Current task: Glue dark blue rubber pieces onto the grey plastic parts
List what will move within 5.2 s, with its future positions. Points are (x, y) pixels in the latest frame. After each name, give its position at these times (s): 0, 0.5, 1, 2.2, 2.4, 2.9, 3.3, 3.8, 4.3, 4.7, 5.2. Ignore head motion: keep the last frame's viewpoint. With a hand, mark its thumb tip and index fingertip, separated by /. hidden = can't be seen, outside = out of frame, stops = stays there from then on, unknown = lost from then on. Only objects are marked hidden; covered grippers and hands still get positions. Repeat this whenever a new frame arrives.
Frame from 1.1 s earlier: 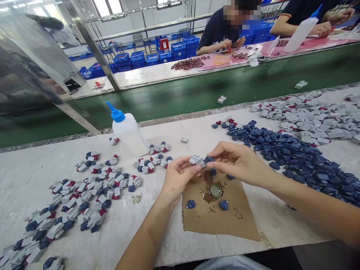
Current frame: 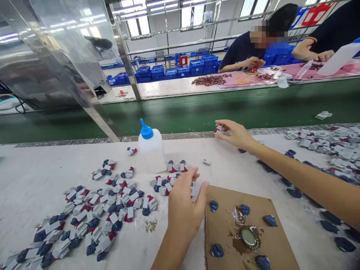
grey plastic part: (219, 129) (228, 196) (229, 194) (233, 197) (235, 199) (237, 200) hidden hidden hidden hidden hidden
dark blue rubber piece: hidden hidden (287, 196) (268, 202) (262, 205) (255, 208) (190, 183) hidden hidden hidden hidden
grey plastic part: (323, 116) (323, 116) (323, 116) (323, 116) (323, 116) (323, 116) (253, 118) (226, 143) (230, 192) (225, 188) (226, 190)
dark blue rubber piece: hidden hidden hidden hidden hidden hidden hidden hidden hidden (343, 233) (274, 243)
left hand: (203, 181)/(197, 169) (241, 198)/(225, 190) (235, 193)/(216, 176) (248, 206)/(229, 189) (251, 209)/(230, 192) (254, 212)/(239, 200) (188, 182)/(191, 174) (212, 183)/(207, 174) (244, 199)/(234, 192) (236, 193)/(226, 190) (237, 196)/(231, 194)
right hand: (216, 136)/(215, 125) (264, 203)/(254, 176) (290, 200)/(279, 196) (273, 210)/(268, 202) (264, 212)/(261, 207) (260, 226)/(263, 216) (242, 119)/(243, 117) (225, 150)/(222, 131) (293, 197)/(282, 187) (340, 239)/(337, 232) (289, 250)/(262, 237)

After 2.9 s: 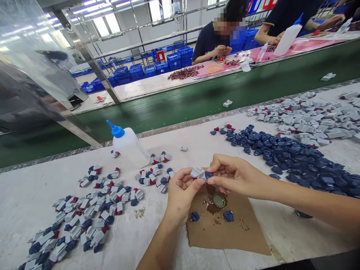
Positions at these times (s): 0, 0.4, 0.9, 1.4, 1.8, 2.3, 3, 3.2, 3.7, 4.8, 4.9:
dark blue rubber piece: (209, 175) (168, 171) hidden hidden hidden hidden hidden hidden hidden hidden hidden
grey plastic part: (227, 103) (217, 104) (192, 128) (205, 168) (201, 167) (198, 171) (206, 179) (208, 178) (204, 175) hidden hidden
dark blue rubber piece: hidden hidden hidden hidden (283, 181) (232, 200) (221, 171) (219, 172) (215, 180) hidden hidden
grey plastic part: (328, 76) (328, 76) (328, 76) (328, 76) (328, 76) (328, 76) (328, 76) (328, 76) (328, 76) (209, 125) (216, 145)
left hand: (208, 178)/(201, 173) (166, 170)/(169, 163) (181, 166)/(180, 160) (202, 171)/(200, 168) (198, 168)/(194, 168) (199, 170)/(198, 171) (216, 182)/(213, 177) stops
right hand: (207, 186)/(215, 180) (209, 107)/(210, 105) (195, 137)/(191, 121) (242, 162)/(237, 157) (281, 185)/(280, 181) (241, 201)/(225, 198) (222, 173)/(218, 169) (221, 175)/(217, 173) (213, 187)/(213, 182) (212, 136)/(204, 123) (214, 170)/(202, 156)

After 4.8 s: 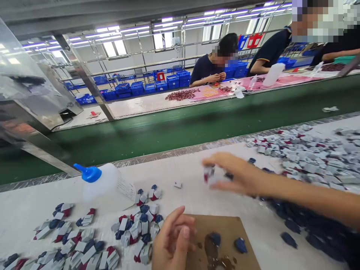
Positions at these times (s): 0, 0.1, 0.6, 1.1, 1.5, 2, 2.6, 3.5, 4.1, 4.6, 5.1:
grey plastic part: (209, 173) (220, 252) outside outside outside outside outside (197, 267) outside outside (131, 246)
dark blue rubber piece: hidden hidden hidden (232, 180) (229, 193) outside (227, 246) (216, 255) (215, 262) (182, 250) hidden
grey plastic part: (330, 110) (330, 110) (330, 110) (330, 110) (330, 110) (330, 110) (330, 110) (330, 110) (330, 110) (330, 110) (246, 127)
right hand: (211, 178)/(202, 160) (217, 242)/(200, 217) (225, 222)/(219, 197) (236, 183)/(231, 181) (232, 196)/(220, 189) outside (229, 256)/(222, 248) (219, 264)/(216, 258) outside/(217, 266) (213, 187)/(210, 188) (243, 127)/(245, 123)

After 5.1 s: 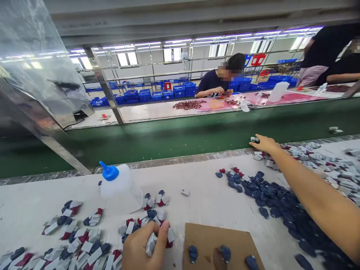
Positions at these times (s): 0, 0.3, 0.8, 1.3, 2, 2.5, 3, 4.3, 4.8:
grey plastic part: (254, 140) (234, 142) outside outside outside outside outside outside hidden
dark blue rubber piece: hidden hidden hidden (242, 189) outside outside outside (204, 260) hidden
grey plastic part: (335, 130) (335, 130) (335, 130) (335, 130) (335, 130) (335, 130) (335, 130) (335, 130) (256, 138)
left hand: (167, 223)/(163, 245) (180, 231)/(174, 225) (222, 262)/(219, 241) (211, 254)/(199, 240) (205, 245)/(196, 236) (205, 247)/(196, 237) (206, 248)/(195, 236) (200, 247)/(200, 229) (169, 236)/(176, 218)
right hand: (251, 139)/(252, 135) (234, 145)/(233, 141) outside/(218, 267) (243, 193)/(241, 189) outside outside outside (222, 189)/(220, 188) (252, 140)/(253, 138)

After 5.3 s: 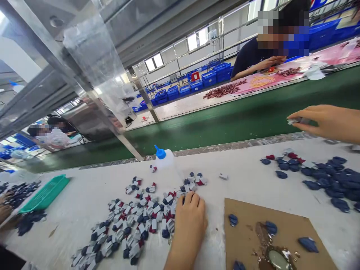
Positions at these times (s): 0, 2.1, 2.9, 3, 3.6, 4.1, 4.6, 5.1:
grey plastic part: (293, 121) (249, 237) (255, 243) (249, 242) (238, 237) (245, 242) (246, 242) (225, 229)
dark blue rubber piece: hidden hidden (301, 256) (288, 257) (277, 255) (273, 233) (270, 240) (238, 222)
left hand: (198, 212)/(202, 205) (242, 223)/(231, 202) (243, 222)/(238, 216) (233, 215)/(233, 215) (244, 227)/(233, 208) (259, 240)/(242, 221) (264, 248)/(247, 228) (239, 222)/(236, 214)
right hand: (291, 126)/(289, 121) (341, 205)/(326, 205) (306, 261)/(288, 251) (299, 265)/(278, 254) (293, 269)/(269, 258) (277, 238)/(266, 225) (266, 247)/(262, 238) (250, 184)/(250, 182)

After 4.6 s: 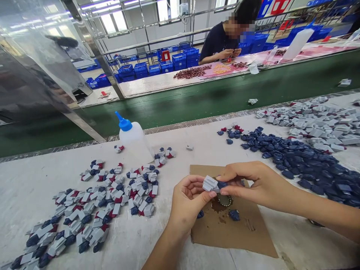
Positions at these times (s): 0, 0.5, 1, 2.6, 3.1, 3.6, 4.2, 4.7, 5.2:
grey plastic part: (210, 184) (190, 178) hidden hidden hidden hidden hidden hidden hidden
dark blue rubber piece: (222, 184) (201, 178) hidden hidden hidden hidden hidden hidden hidden
grey plastic part: (253, 101) (253, 101) (233, 103) (213, 172) (201, 176) (190, 176) (200, 184) (209, 194) (207, 191)
dark blue rubber piece: hidden hidden hidden hidden (239, 206) (245, 208) (226, 196) (225, 181) (218, 187)
left hand: (218, 191)/(207, 182) (201, 178)/(199, 173) (173, 172)/(172, 167) (194, 170)/(196, 176) (198, 175)/(189, 170) (196, 172)/(190, 168) (209, 180)/(201, 174) (223, 195)/(212, 189) (227, 199)/(214, 192)
right hand: (220, 190)/(217, 185) (210, 148)/(210, 148) (226, 104)/(227, 102) unknown

